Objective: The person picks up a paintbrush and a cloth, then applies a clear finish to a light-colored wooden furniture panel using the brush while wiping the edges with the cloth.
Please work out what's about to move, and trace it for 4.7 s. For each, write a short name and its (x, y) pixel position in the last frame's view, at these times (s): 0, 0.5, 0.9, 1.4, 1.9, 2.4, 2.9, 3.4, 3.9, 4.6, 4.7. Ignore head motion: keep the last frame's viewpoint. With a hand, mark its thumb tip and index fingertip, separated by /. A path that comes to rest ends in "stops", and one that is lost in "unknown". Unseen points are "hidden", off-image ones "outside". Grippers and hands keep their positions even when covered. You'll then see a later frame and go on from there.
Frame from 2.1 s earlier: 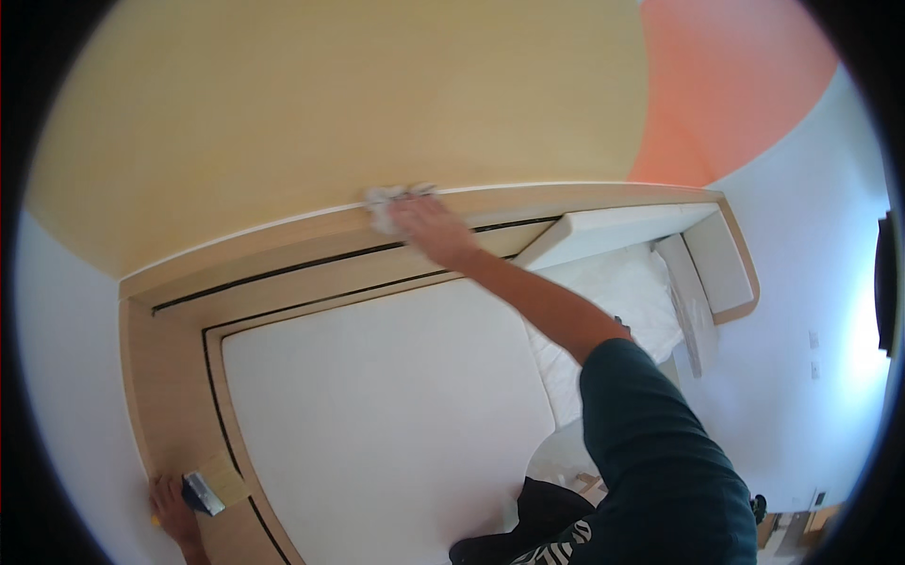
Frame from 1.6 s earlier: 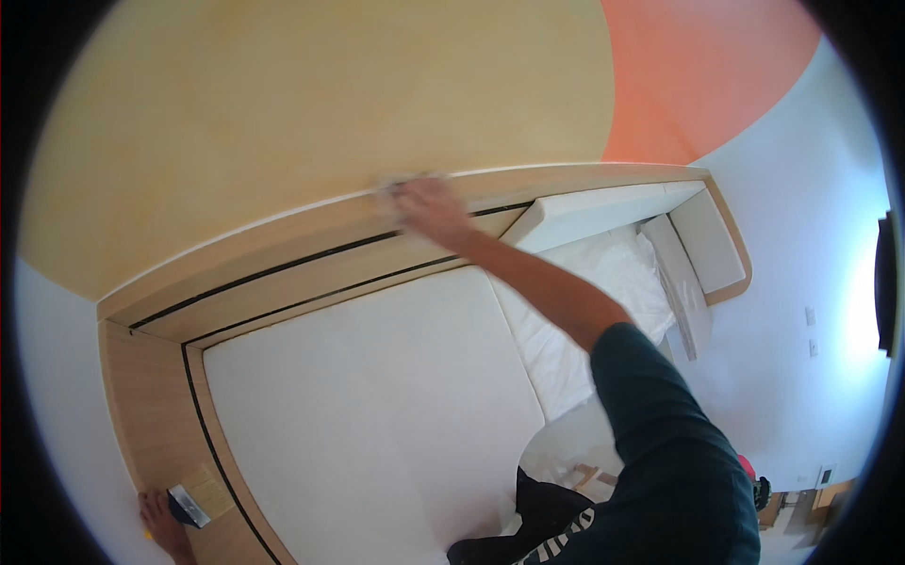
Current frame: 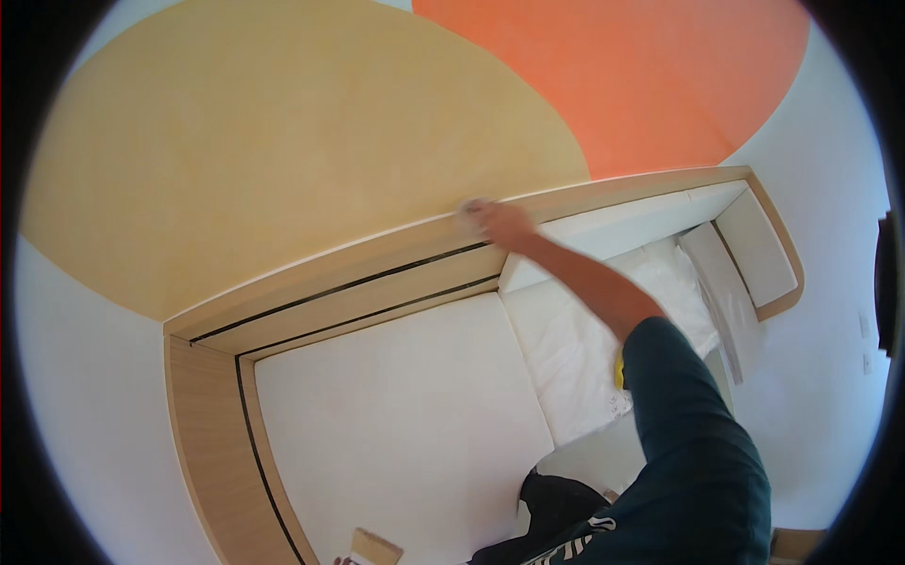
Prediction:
off-white cloth: (472, 216) (454, 221) (554, 198) (458, 218) (592, 189) (410, 247) (446, 223) (573, 210) (607, 456) outside outside
wide paintbrush with blue and yellow handle: (371, 552) (429, 512) (421, 531) (431, 498) (423, 562) (438, 543) (456, 563) (461, 548) (509, 502) outside outside
left hand: (362, 563)/(347, 558) (450, 519)/(436, 515) (448, 544)/(439, 540) (459, 499)/(454, 495) outside (464, 547)/(458, 540) (479, 564)/(481, 562) (492, 548)/(500, 552) (552, 517)/(540, 486) outside outside
right hand: (482, 229)/(470, 215) (462, 236)/(445, 219) (566, 207)/(553, 193) (459, 233)/(449, 213) (594, 194)/(590, 185) (424, 252)/(415, 234) (447, 243)/(437, 213) (583, 196)/(578, 183) (612, 431)/(596, 436) (553, 548)/(547, 542) (550, 541)/(539, 538)

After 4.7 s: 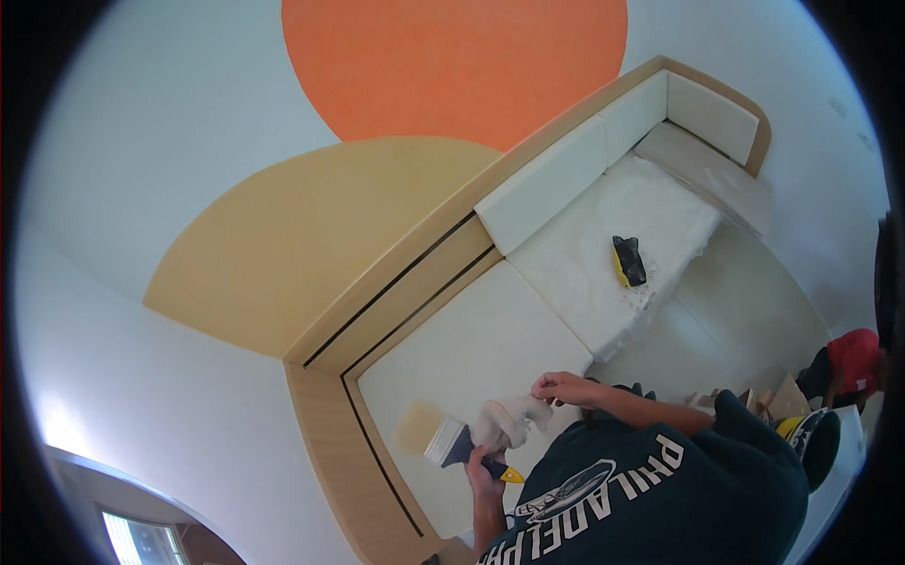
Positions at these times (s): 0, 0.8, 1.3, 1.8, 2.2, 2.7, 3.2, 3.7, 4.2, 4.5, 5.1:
off-white cloth: (509, 420) (542, 416) (594, 369) (648, 260) (676, 225) (662, 205) (672, 202) (670, 186) (556, 190) (490, 177) (497, 181)
wide paintbrush with blue and yellow handle: (447, 442) (473, 453) (508, 376) (558, 239) (609, 235) (581, 268) (583, 274) (613, 338) (611, 352) (612, 364) (622, 332)
left hand: (488, 444)/(484, 425) (503, 452)/(500, 439) (559, 363)/(549, 378) (605, 228)/(600, 241) (647, 242)/(643, 254) (618, 263)/(619, 277) (616, 270)/(618, 283) (640, 331)/(639, 336) (633, 336)/(638, 342) (637, 345)/(642, 350) (643, 315)/(651, 321)
right hand: (535, 389)/(536, 396) (534, 388)/(523, 406) (582, 351)/(568, 364) (662, 248)/(641, 273) (694, 196)/(670, 200) (677, 183)/(655, 185) (686, 183)/(667, 187) (668, 171)/(656, 180) (560, 192)/(548, 185) (503, 180)/(489, 178) (510, 183)/(493, 175)

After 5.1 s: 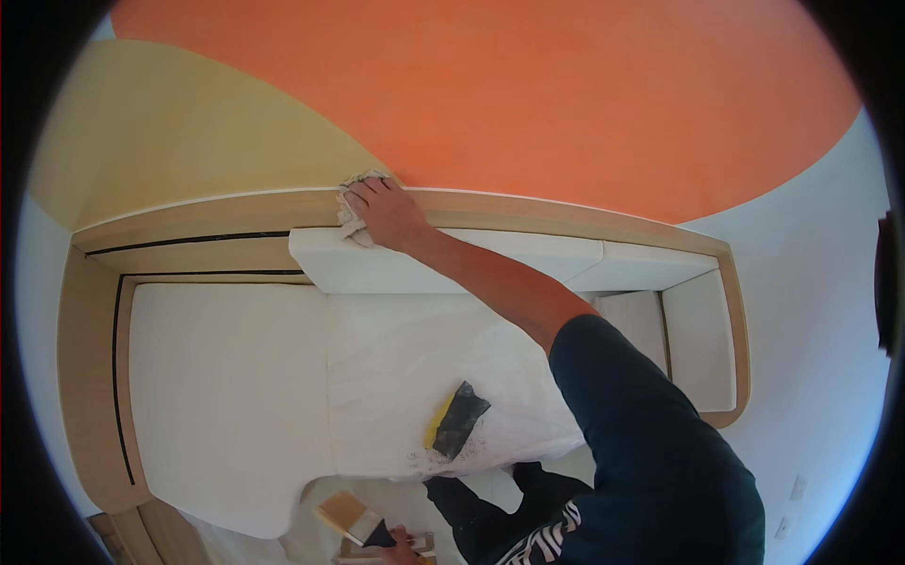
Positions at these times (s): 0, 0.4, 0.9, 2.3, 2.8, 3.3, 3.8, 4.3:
off-white cloth: (358, 208) (490, 207) (581, 225) (578, 213) (699, 242) (647, 231) (704, 249) (712, 254)
wide paintbrush with blue and yellow handle: (361, 524) (365, 532) (368, 520) (496, 470) (518, 480) (549, 417) (534, 413) (564, 409)
left hand: (397, 532)/(405, 533) (399, 536)/(404, 535) (402, 531)/(404, 530) (529, 485)/(516, 485) (549, 481)/(534, 485) (576, 443)/(557, 441) (563, 443)/(539, 443) (588, 441)/(570, 440)
right hand: (374, 225)/(358, 193) (502, 225)/(480, 192) (591, 234)/(586, 206) (578, 230)/(574, 211) (696, 243)/(698, 235) (643, 243)/(647, 223) (709, 262)/(712, 250) (712, 260)/(712, 253)

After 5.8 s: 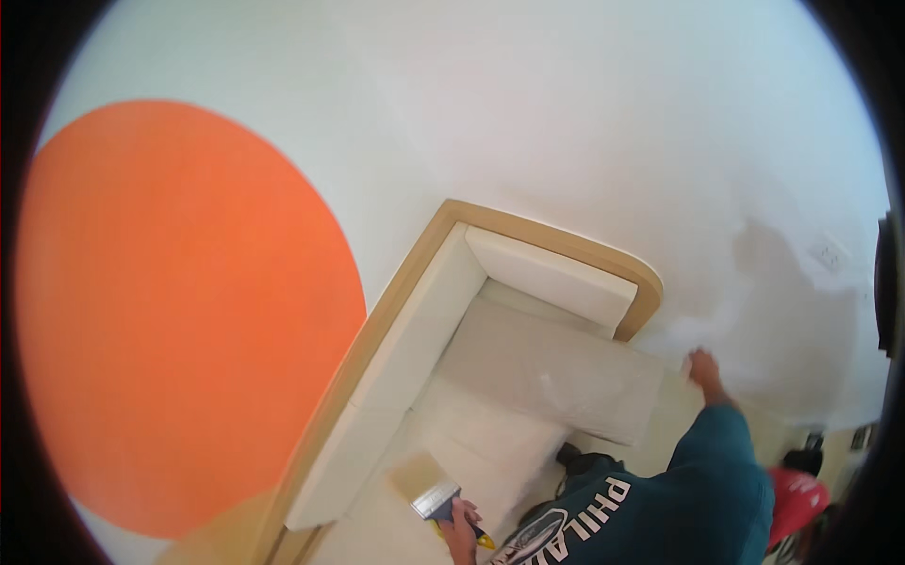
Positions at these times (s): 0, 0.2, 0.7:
off-white cloth: (689, 366) (650, 447) (549, 447)
wide paintbrush with blue and yellow handle: (434, 497) (466, 489) (463, 525)
left hand: (456, 499)/(467, 505) (485, 497)/(497, 514) (469, 516)/(482, 520)
right hand: (685, 364)/(687, 349) (651, 438)/(654, 436) (542, 453)/(542, 440)

